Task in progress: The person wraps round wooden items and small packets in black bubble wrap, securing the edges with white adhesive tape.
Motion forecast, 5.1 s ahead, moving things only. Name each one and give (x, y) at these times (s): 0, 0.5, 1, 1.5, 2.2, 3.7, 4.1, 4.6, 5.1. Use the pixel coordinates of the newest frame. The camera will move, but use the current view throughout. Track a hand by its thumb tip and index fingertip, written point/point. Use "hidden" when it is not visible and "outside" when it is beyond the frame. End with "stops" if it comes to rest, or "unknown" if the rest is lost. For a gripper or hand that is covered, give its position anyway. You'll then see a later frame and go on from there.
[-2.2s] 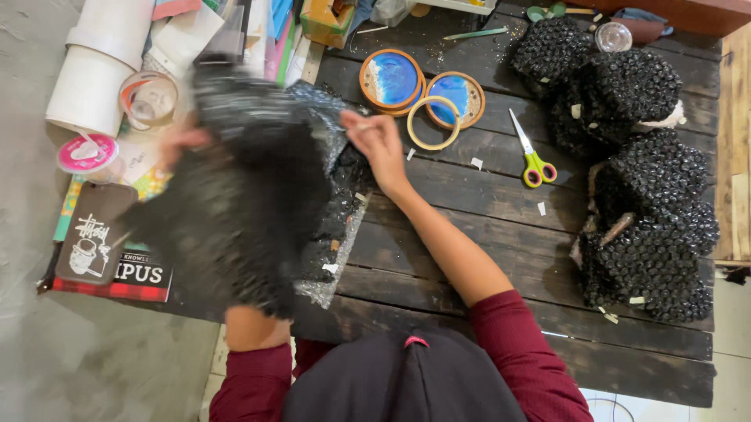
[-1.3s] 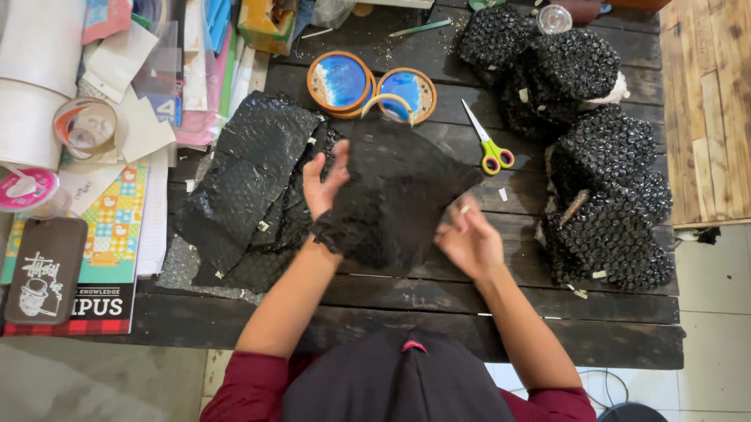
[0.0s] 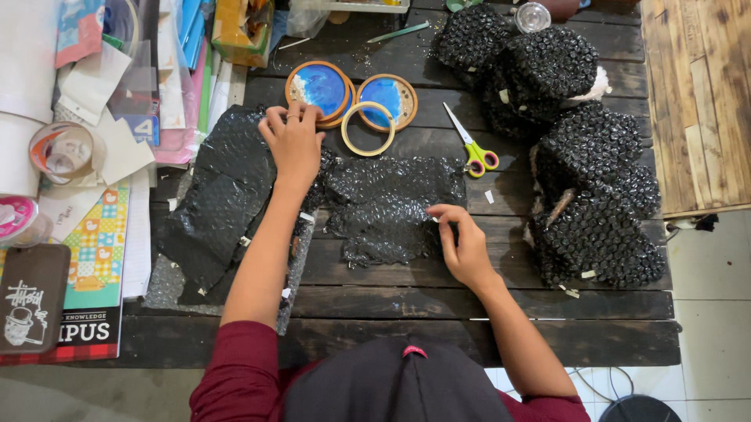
round wooden coaster with blue resin: (318, 90) (321, 97) (393, 211) (398, 217) (397, 219) stops
small piece of white tape: (434, 218) (443, 209) (444, 209) (451, 209) (483, 197) (457, 200) (457, 201) (447, 209) (446, 209)
left hand: (318, 136)/(316, 122) (318, 131)/(311, 123) (361, 202)/(363, 194) (371, 210)/(370, 205) (391, 228)/(382, 202) (337, 259)/(321, 261) (355, 246)/(349, 245) (401, 222)/(401, 222) (399, 230)/(405, 204)
right hand: (444, 220)/(440, 224) (451, 213)/(448, 217) (452, 216)/(448, 215) (461, 213)/(457, 214) (488, 201)/(487, 201) (462, 201)/(460, 203) (461, 203)/(460, 205) (452, 212)/(450, 215) (453, 210)/(452, 214)

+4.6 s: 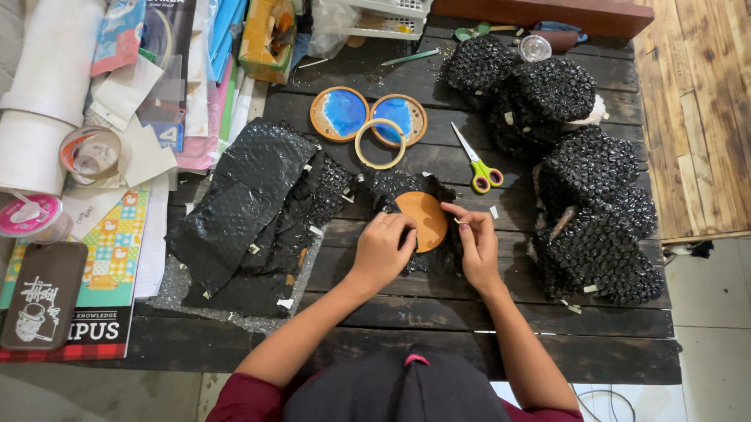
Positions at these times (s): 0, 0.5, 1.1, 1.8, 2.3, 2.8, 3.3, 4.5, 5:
small piece of white tape: (458, 219) (457, 220) (446, 227) (442, 229) (433, 234) (436, 233) (445, 229) (449, 223) (439, 224)
left hand: (413, 231)/(413, 231) (410, 239)/(418, 214) (414, 240)/(418, 217) (413, 240)/(418, 220) (413, 240)/(418, 220) (413, 242)/(421, 221) (415, 241)/(413, 231) stops
right hand: (463, 222)/(460, 225) (464, 221)/(462, 224) (452, 228)/(450, 230) (448, 233)/(447, 233) (439, 235)/(439, 236) (442, 234)/(442, 236) (452, 231)/(450, 233) (456, 224)/(453, 227) (447, 226)/(445, 229)

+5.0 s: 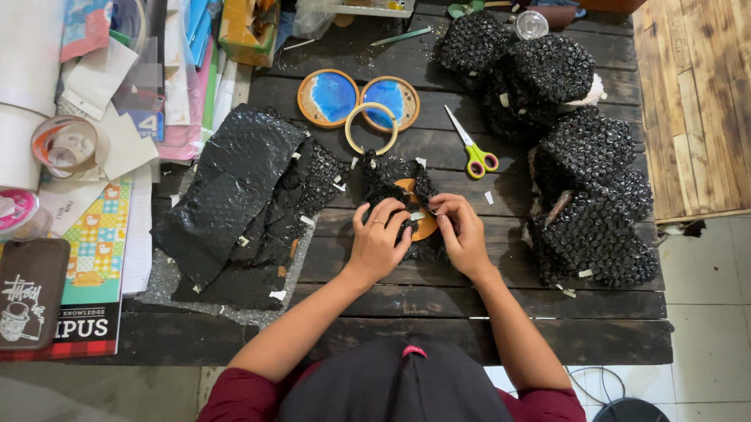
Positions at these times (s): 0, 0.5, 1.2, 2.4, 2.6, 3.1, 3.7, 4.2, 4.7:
left hand: (409, 228)/(408, 218) (408, 227)/(409, 192) (408, 227)/(406, 195) (409, 228)/(402, 197) stops
right hand: (441, 213)/(439, 215) (438, 217)/(436, 219) (425, 226)/(423, 229) (415, 221)/(415, 224) (415, 224)/(412, 226) (413, 221)/(410, 216) (415, 217)/(410, 216) (413, 223)/(407, 223) (408, 223)/(396, 217)

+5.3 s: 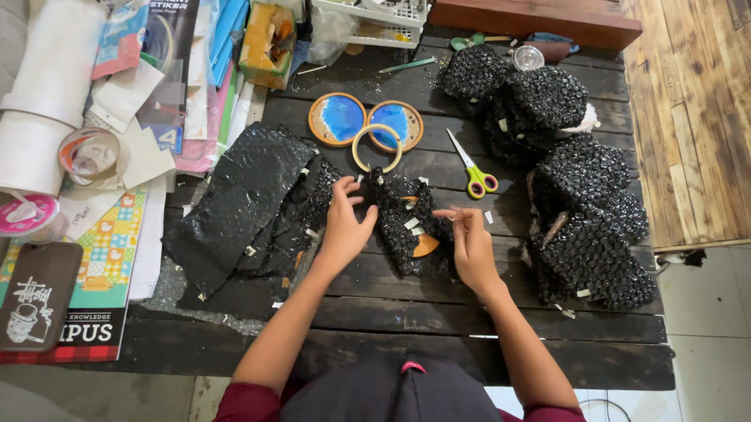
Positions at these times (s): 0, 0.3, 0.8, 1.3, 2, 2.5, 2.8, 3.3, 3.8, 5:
black bubble wrap sheet: (407, 223) (409, 221) (385, 229) (377, 235) stops
round wooden coaster with blue resin: (422, 239) (424, 240) (394, 247) (387, 252) stops
left hand: (373, 210)/(354, 179) (379, 205)/(354, 172) (370, 206)/(358, 185) (363, 234)/(368, 224) (380, 261)/(372, 232) (390, 278)/(377, 234) (392, 278)/(376, 234) (390, 274)/(376, 234) (386, 271)/(376, 237) (391, 273)/(379, 242)
right hand: (457, 220)/(454, 222) (452, 225)/(450, 224) (422, 236)/(421, 237) (400, 248)/(401, 251) (400, 250)/(400, 251) (410, 245)/(409, 246) (409, 246)/(408, 247) (429, 242)/(427, 244) (424, 246)/(423, 248) (421, 247)/(420, 249)

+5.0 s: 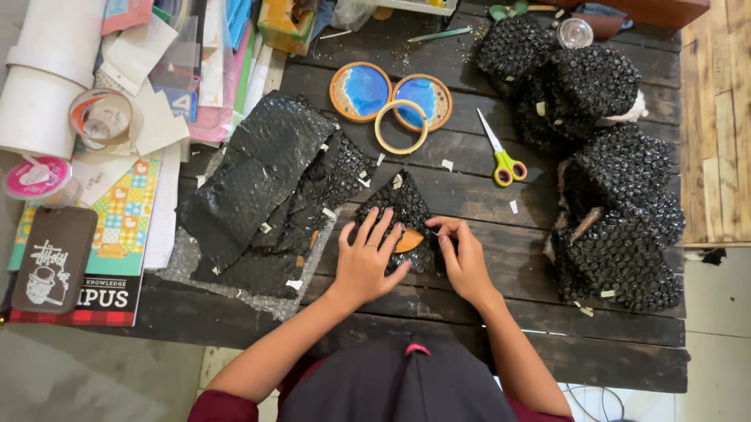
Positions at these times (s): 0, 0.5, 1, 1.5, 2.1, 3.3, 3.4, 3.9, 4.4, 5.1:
small piece of white tape: (435, 231) (444, 241) (459, 265) hidden hidden hidden hidden hidden hidden hidden
left hand: (410, 260)/(400, 228) (408, 258)/(404, 230) (404, 258)/(403, 232) (401, 201)/(388, 180) (386, 196)/(395, 178) (400, 227)/(402, 206) (400, 227)/(402, 204) (399, 228)/(401, 205) (399, 232)/(402, 205) (400, 237)/(403, 214)
right hand: (444, 235)/(442, 237) (452, 244)/(450, 246) (469, 266)/(466, 266) (459, 269)/(455, 273) (418, 228)/(419, 229) (419, 210)/(417, 215) (418, 207)/(416, 211) (418, 190)/(415, 189) (428, 193)/(425, 192) (427, 237)/(426, 239)

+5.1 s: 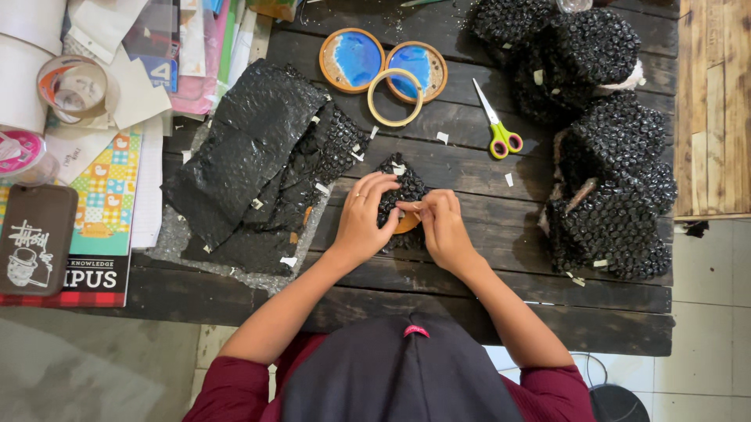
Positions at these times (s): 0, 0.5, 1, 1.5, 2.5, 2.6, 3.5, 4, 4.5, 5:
small piece of white tape: hidden hidden hidden hidden hidden hidden (430, 203) (407, 208) (402, 207) (394, 202)
left hand: (396, 209)/(399, 185) (400, 215)/(398, 185) (390, 204)/(401, 197) (392, 209)/(400, 201) (387, 209)/(396, 203) (387, 209)/(396, 201) (390, 212)/(404, 213) (385, 213)/(389, 199) stops
right hand: (423, 209)/(422, 210) (426, 209)/(426, 209) (465, 211)/(462, 215) (459, 239)/(457, 241) (443, 225)/(440, 222) (449, 219)/(444, 216) (438, 202)/(435, 203) (410, 212)/(411, 215) (412, 201)/(410, 201) (405, 202)/(403, 200)

